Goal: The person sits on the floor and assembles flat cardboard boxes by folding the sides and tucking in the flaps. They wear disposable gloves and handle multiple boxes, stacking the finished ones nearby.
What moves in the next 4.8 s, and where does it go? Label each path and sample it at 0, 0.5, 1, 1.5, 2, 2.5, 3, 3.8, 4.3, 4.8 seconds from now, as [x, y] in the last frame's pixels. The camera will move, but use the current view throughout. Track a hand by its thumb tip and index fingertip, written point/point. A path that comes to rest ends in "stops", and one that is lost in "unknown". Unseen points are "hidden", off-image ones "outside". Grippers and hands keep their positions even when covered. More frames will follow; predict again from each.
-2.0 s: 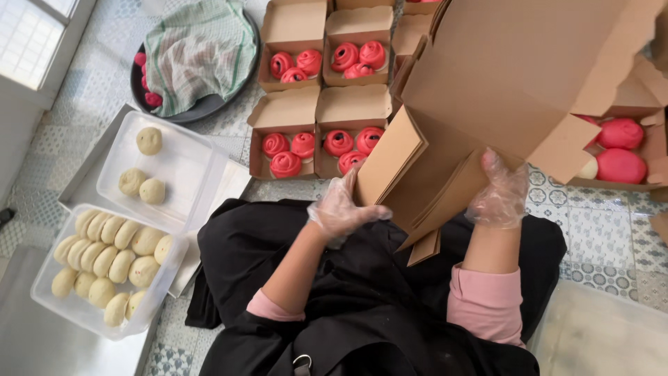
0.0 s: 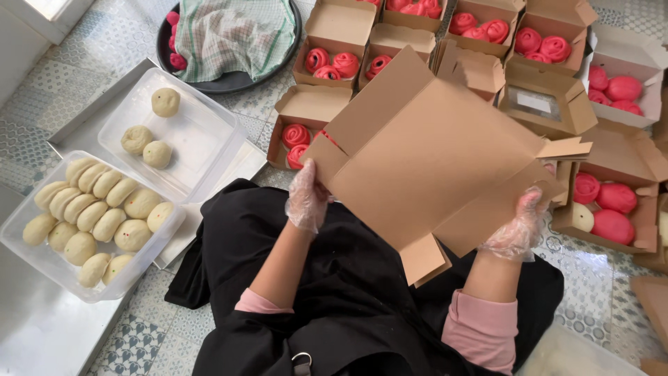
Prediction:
stack of flat brown cardboard box blanks: [430, 162] [419, 166] [469, 151] [448, 140] [425, 139] [435, 151] [436, 191] [436, 137] [395, 136] [341, 133]
left hand: [311, 168]/[324, 174] [340, 201]/[333, 184] [306, 189]/[294, 186] [289, 190]/[294, 185] [290, 172]/[298, 165] [263, 182]/[246, 172] [247, 129]/[235, 140] [315, 175]/[301, 158] [308, 166]/[301, 168] [299, 150]/[302, 171]
right hand: [536, 197]/[524, 183] [517, 208]/[538, 193] [480, 208]/[494, 198] [433, 229]/[437, 204] [416, 223]/[419, 208] [442, 213]/[453, 208] [429, 218]/[439, 220] [423, 210]/[441, 210] [443, 197]/[506, 200] [357, 226]/[369, 231]

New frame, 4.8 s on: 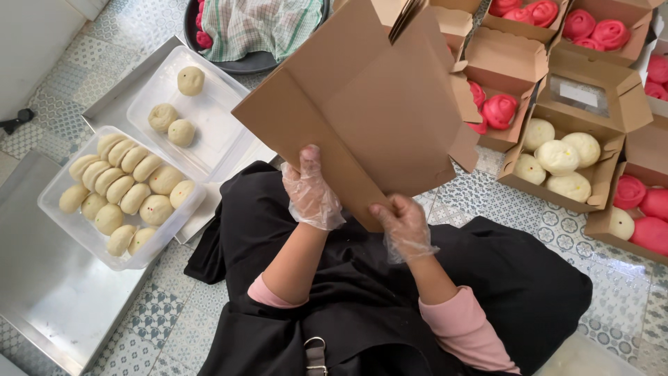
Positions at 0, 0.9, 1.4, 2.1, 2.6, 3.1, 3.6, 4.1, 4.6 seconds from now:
stack of flat brown cardboard box blanks: [360, 115] [372, 103] [339, 138] [345, 134] [398, 161] [453, 134] [425, 135] [416, 143] [411, 144]
left hand: [313, 132]/[317, 154] [389, 192]/[377, 174] [337, 194]/[346, 187] [318, 167]/[310, 147] [330, 192]/[317, 150] [401, 185]/[366, 139] [355, 148]/[357, 160] [326, 162]/[330, 162] [382, 174]/[317, 143]
right hand: [372, 213]/[384, 219] [400, 209]/[419, 202] [388, 227]/[399, 223] [405, 238]/[387, 208] [456, 201]/[452, 205] [396, 204]/[415, 199] [388, 199]/[409, 195] [413, 214]/[425, 215] [406, 205]/[420, 223]

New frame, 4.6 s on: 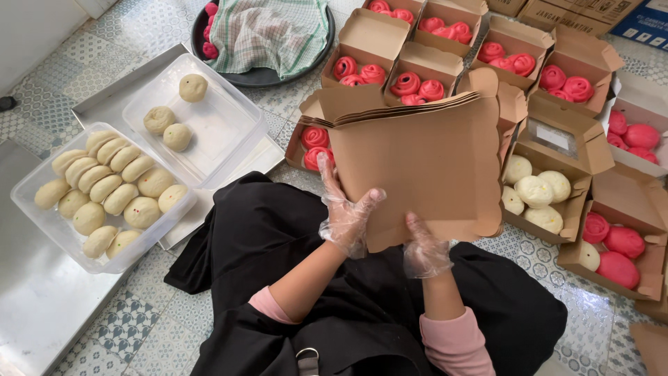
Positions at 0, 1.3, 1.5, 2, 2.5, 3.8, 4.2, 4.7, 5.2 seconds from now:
stack of flat brown cardboard box blanks: [412, 167] [366, 166] [367, 168] [391, 191] [372, 192] [388, 192] [393, 194] [422, 208] [380, 180]
left hand: [387, 192]/[325, 158] [324, 155]/[325, 166] [321, 166]/[321, 177] [350, 186]/[341, 198] [320, 170]/[317, 188] [367, 206]/[336, 189] [373, 211]/[343, 191] [386, 231]/[362, 223] [355, 197]/[331, 178]
right hand: [403, 224]/[413, 244] [367, 221]/[383, 222] [407, 214]/[428, 190] [442, 215]/[442, 215] [432, 223]/[429, 208] [420, 223]/[426, 210] [427, 225]/[421, 232] [449, 214]/[453, 209] [427, 212]/[425, 201]

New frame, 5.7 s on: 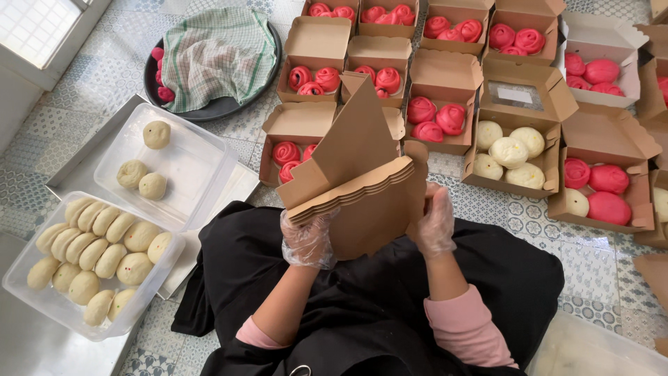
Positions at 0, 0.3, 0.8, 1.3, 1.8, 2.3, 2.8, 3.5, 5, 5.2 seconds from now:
stack of flat brown cardboard box blanks: [357, 183] [358, 190] [350, 202] [372, 206] [393, 206] [396, 203] [363, 203] [339, 239] [376, 177] [368, 186]
left hand: [335, 209]/[318, 200] [343, 207]/[325, 206] [322, 202]/[312, 193] [332, 209]/[333, 217] [351, 233]/[347, 231] [360, 242]/[352, 240] [320, 224]/[326, 233] [294, 192]/[295, 181] [304, 206]/[310, 192] [299, 193]/[301, 180]
right hand: [412, 199]/[421, 199] [407, 229]/[416, 197] [408, 214]/[399, 214] [428, 203]/[412, 186] [424, 192]/[435, 187] [424, 211]/[429, 196] [409, 213]/[413, 196] [443, 254]/[437, 242] [479, 175]/[482, 167] [479, 160]/[467, 174]

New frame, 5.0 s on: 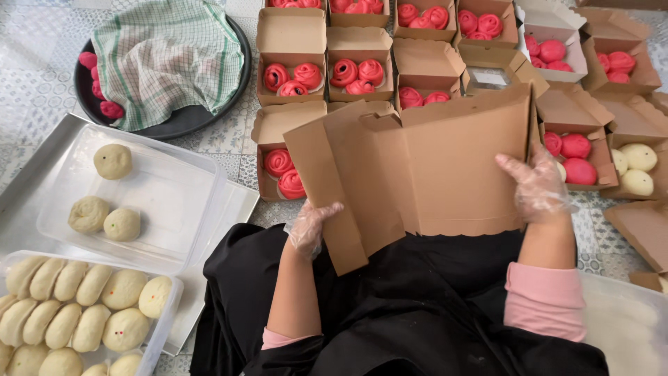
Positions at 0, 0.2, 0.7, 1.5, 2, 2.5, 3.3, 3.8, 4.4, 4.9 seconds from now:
stack of flat brown cardboard box blanks: [412, 178] [415, 189] [416, 196] [454, 222] [436, 219] [435, 208] [353, 199] [407, 235] [377, 214] [374, 217]
left hand: [343, 220]/[341, 203] [340, 207]/[332, 192] [362, 213]/[349, 206] [392, 225]/[386, 221] [383, 215]/[375, 215] [350, 202]/[343, 207] [289, 216]/[301, 193] [339, 225]/[331, 213] [338, 238]/[331, 228] [323, 246]/[324, 244]
right hand: [513, 162]/[512, 154] [524, 149]/[517, 165] [517, 166]/[495, 153] [485, 201]/[473, 188] [468, 210]/[455, 195] [445, 202]/[430, 182] [436, 202]/[445, 183] [473, 191]/[502, 149] [436, 212]/[447, 206] [442, 198]/[430, 193]

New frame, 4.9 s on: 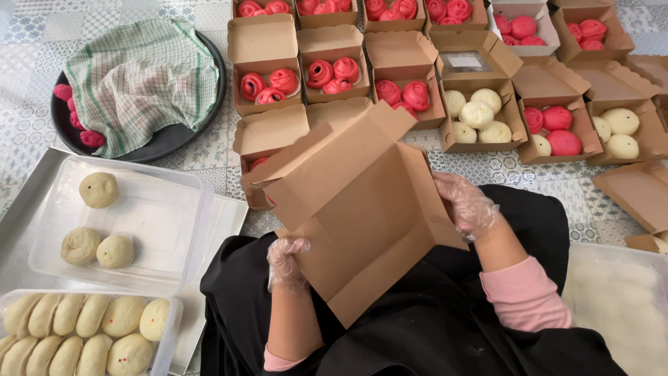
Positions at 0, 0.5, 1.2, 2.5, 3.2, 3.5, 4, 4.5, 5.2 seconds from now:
stack of flat brown cardboard box blanks: [360, 214] [354, 211] [405, 223] [396, 210] [408, 226] [401, 238] [376, 180] [410, 218] [585, 207]
left hand: [313, 249]/[314, 247] [315, 244]/[308, 238] [327, 242]/[322, 216] [340, 218]/[313, 201] [317, 237]/[332, 191] [331, 237]/[335, 192] [267, 240]/[289, 205] [350, 248]/[329, 201] [418, 236]/[420, 205]
right hand: [424, 187]/[414, 184] [419, 187]/[422, 177] [479, 205]/[490, 195] [451, 238]/[462, 198] [479, 210]/[494, 178] [456, 208]/[466, 196] [444, 190]/[466, 182] [468, 215]/[479, 198] outside

